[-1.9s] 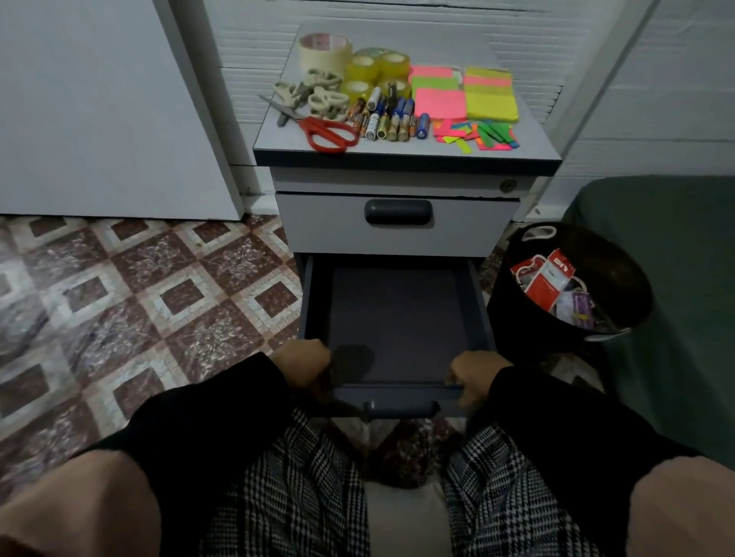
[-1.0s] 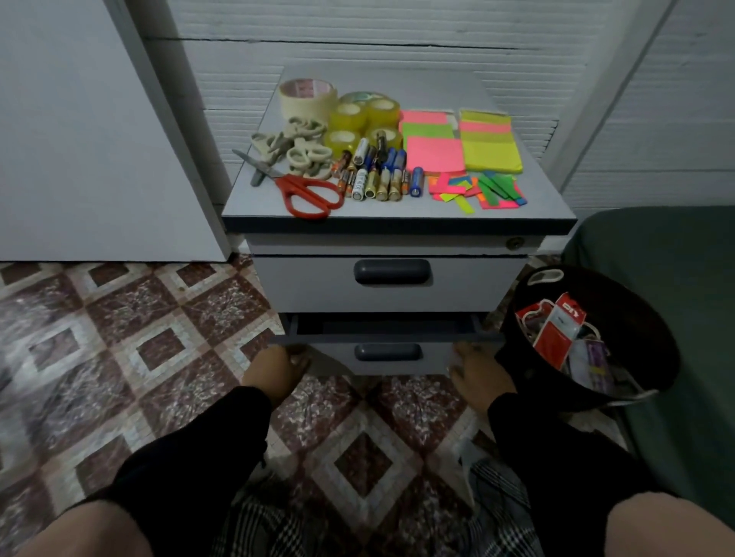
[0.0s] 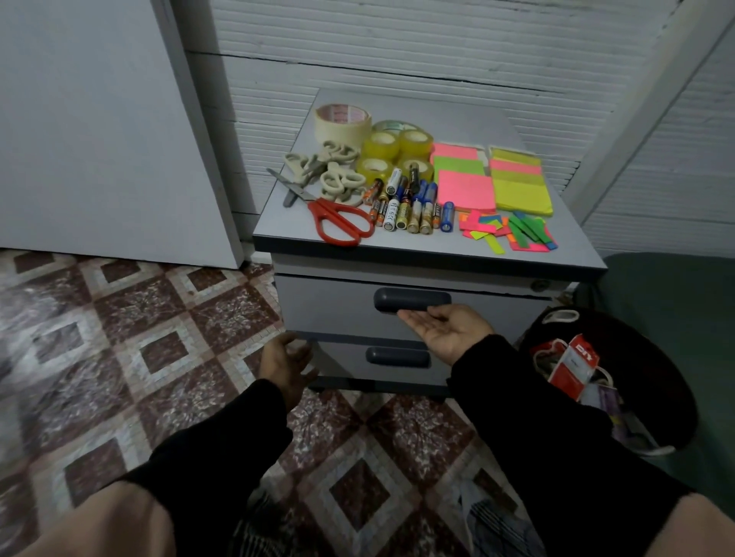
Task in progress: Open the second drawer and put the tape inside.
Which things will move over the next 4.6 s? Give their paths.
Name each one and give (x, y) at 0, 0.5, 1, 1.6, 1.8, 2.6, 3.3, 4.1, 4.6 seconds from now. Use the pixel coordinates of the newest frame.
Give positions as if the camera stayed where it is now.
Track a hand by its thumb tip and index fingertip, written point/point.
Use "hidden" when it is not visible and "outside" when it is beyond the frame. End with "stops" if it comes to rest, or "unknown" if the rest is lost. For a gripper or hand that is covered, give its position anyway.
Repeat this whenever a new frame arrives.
gray drawer with cardboard dividers: (408, 312) (408, 319) (409, 333) (416, 391) (421, 413) (418, 452) (417, 469) (422, 465) (403, 376)
left hand: (301, 334)/(308, 336) (272, 310)/(298, 333) (269, 299)/(236, 317) (342, 402)/(342, 366) (339, 419)/(337, 393) (326, 528)/(325, 484) outside/(325, 505) outside/(330, 498) (362, 464)/(356, 421)
right hand: (423, 313)/(413, 309) (430, 346)/(421, 327) (433, 370)/(425, 342) (439, 483)/(429, 441) (452, 461)/(439, 474) outside/(496, 498) outside/(500, 515) outside/(506, 543) (499, 472)/(482, 449)

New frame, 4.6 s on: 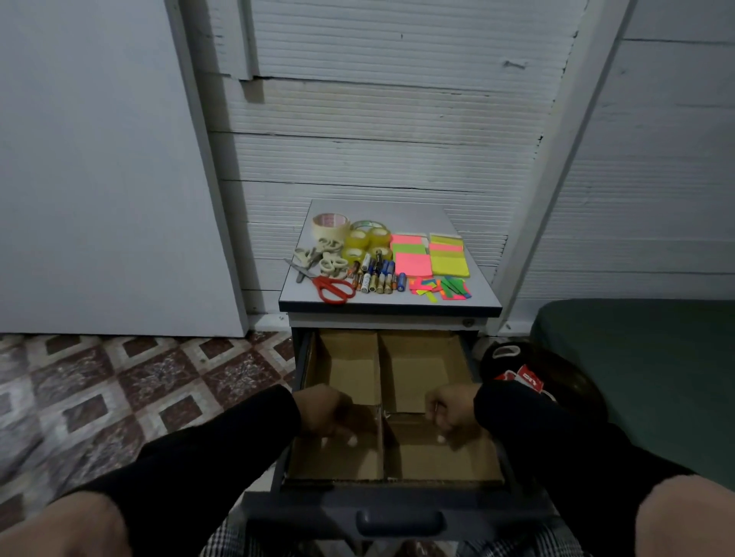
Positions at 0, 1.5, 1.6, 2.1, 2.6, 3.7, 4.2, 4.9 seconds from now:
small yellow tape roll: (357, 239) (357, 239) (357, 239) (357, 239) (360, 237) (323, 347) (330, 390) (330, 401)
small yellow tape roll: (379, 237) (379, 237) (379, 237) (379, 237) (378, 236) (367, 344) (356, 391) (355, 401)
left hand: (356, 433)/(351, 414) (356, 286)/(356, 286) (355, 274)/(354, 275) (354, 238)/(351, 221) (362, 241)/(357, 222) (324, 353)/(327, 328) (324, 381)/(324, 371) (328, 394)/(323, 384)
right hand: (442, 435)/(431, 423) (404, 286)/(395, 292) (399, 275)/(390, 280) (388, 236)/(389, 228) (375, 239)/(382, 217) (362, 352)/(359, 321) (368, 380)/(348, 368) (365, 392)/(357, 382)

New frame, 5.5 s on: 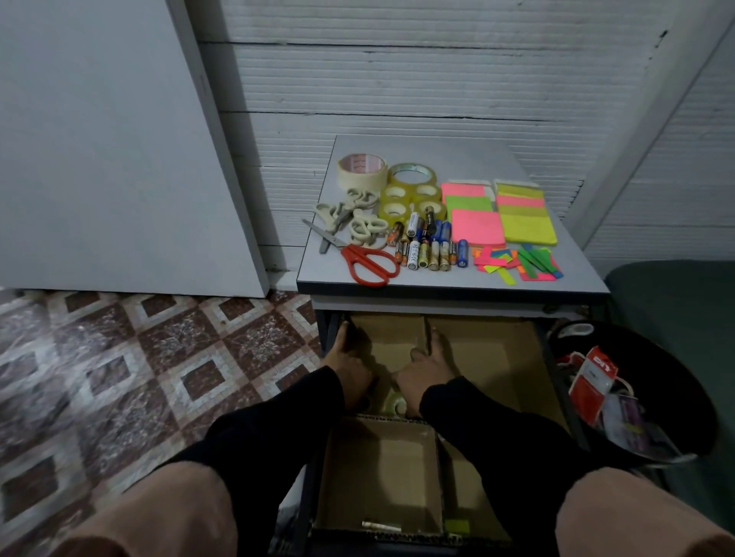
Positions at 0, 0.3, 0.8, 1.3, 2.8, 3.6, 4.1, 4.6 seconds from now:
small yellow tape roll: (395, 195) (395, 195) (395, 195) (395, 195) (395, 195) (395, 195) (399, 194) (401, 180)
left hand: (363, 393)/(349, 380) (362, 393)/(348, 381) (360, 392)/(350, 381) (362, 392)/(349, 380) (359, 376)/(363, 359) (392, 204)/(392, 202) (377, 188)/(390, 189) (383, 179)/(395, 175)
right hand: (408, 398)/(400, 381) (406, 397)/(401, 382) (409, 397)/(405, 382) (407, 396)/(404, 382) (412, 370)/(399, 355) (448, 208)/(440, 204) (454, 191)/(429, 187) (444, 194)/(428, 194)

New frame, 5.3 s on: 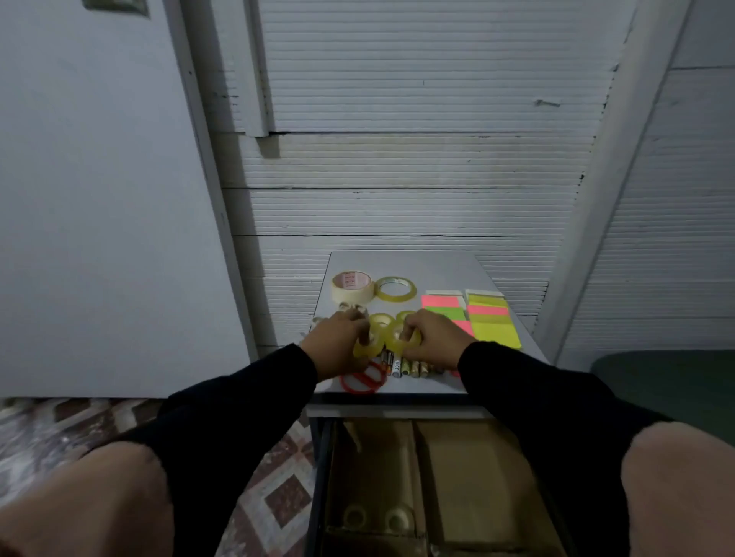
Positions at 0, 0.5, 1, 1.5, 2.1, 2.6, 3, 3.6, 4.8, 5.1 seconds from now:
small yellow tape roll: (369, 341) (355, 458) (361, 498) (359, 511) stops
small yellow tape roll: (401, 336) (394, 453) (391, 500) (391, 514) (390, 515) (391, 514) stops
left hand: (368, 357)/(366, 339) (352, 478)/(361, 430) (353, 489)/(356, 464) (355, 501)/(348, 486) (354, 500)/(350, 485) (357, 500)/(350, 487) (360, 462)/(370, 450) (391, 372)/(393, 364) (391, 324)/(386, 293) (390, 318)/(385, 283)
right hand: (403, 349)/(406, 341) (391, 473)/(382, 432) (402, 506)/(387, 476) (403, 508)/(391, 481) (402, 511)/(387, 480) (403, 518)/(384, 487) (409, 488)/(386, 459) (435, 371)/(422, 361) (415, 320)/(398, 296) (419, 314)/(405, 285)

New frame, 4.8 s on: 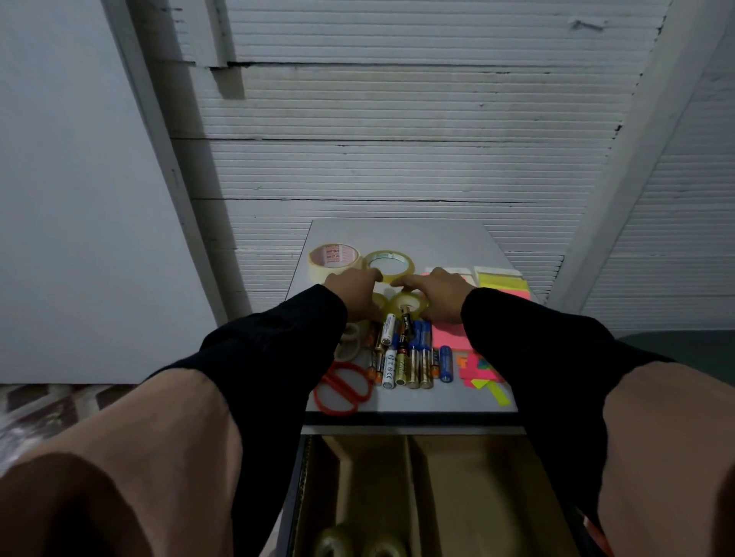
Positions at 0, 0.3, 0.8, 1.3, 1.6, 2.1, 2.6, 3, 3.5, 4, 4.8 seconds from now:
small yellow tape roll: (377, 304) (378, 293) (372, 294) (344, 408) (334, 436) (326, 459) (331, 521) (340, 549) (341, 554) (339, 556) (331, 554)
small yellow tape roll: (408, 303) (410, 291) (413, 291) (390, 401) (383, 435) (385, 475) (375, 531) (379, 551) (379, 556) (382, 556) outside
left hand: (383, 313)/(378, 273) (382, 306)/(376, 260) (381, 308)/(374, 258) (352, 428)/(351, 373) (337, 463)/(353, 391) (328, 497)/(346, 409) (327, 550)/(340, 480) (330, 550)/(336, 493) (335, 549)/(330, 508) (332, 542)/(312, 524) (359, 426)/(353, 407)
right hand: (414, 307)/(392, 276) (418, 300)/(401, 262) (414, 308)/(408, 266) (397, 428)/(384, 370) (385, 461)/(369, 400) (387, 505)/(368, 439) outside/(363, 499) outside/(366, 512) outside/(374, 514) outside/(370, 509) (414, 450)/(392, 421)

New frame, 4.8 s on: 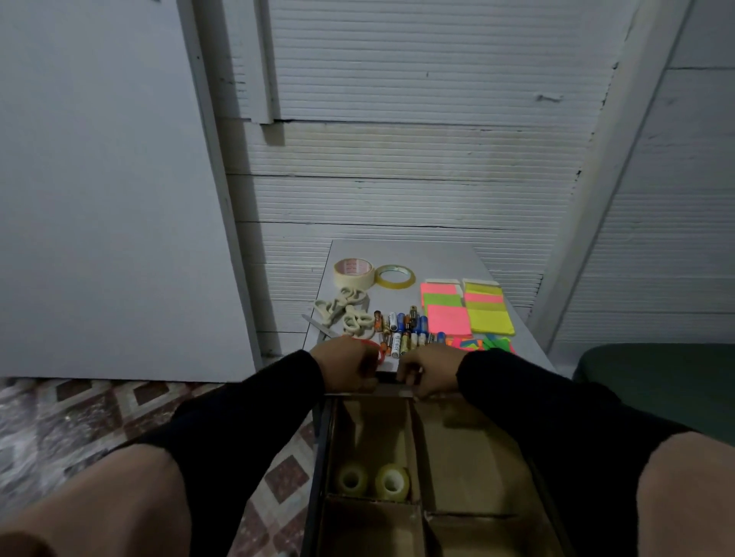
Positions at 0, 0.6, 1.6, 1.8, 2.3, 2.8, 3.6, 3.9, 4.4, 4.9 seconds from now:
cream masking tape roll: (354, 273) (354, 273) (358, 273) (354, 262) (347, 273) (348, 340) (356, 417) (371, 435) (372, 426) (376, 437)
thin wide yellow tape ring: (395, 277) (395, 277) (392, 279) (392, 271) (399, 269) (404, 306) (406, 340) (407, 338) stops
left hand: (376, 375)/(372, 365) (379, 294)/(369, 290) (344, 277)/(344, 270) (339, 266)/(340, 262) (335, 272)/(334, 270) (327, 340)/(332, 334) (335, 433)/(341, 412) (352, 445)/(362, 414) (359, 452)/(360, 409) (350, 460)/(362, 425)
right hand: (413, 393)/(398, 377) (403, 298)/(397, 294) (402, 287)/(401, 286) (408, 276)/(404, 278) (421, 278)/(417, 279) (431, 315)/(424, 317) (434, 350)/(428, 346) stops

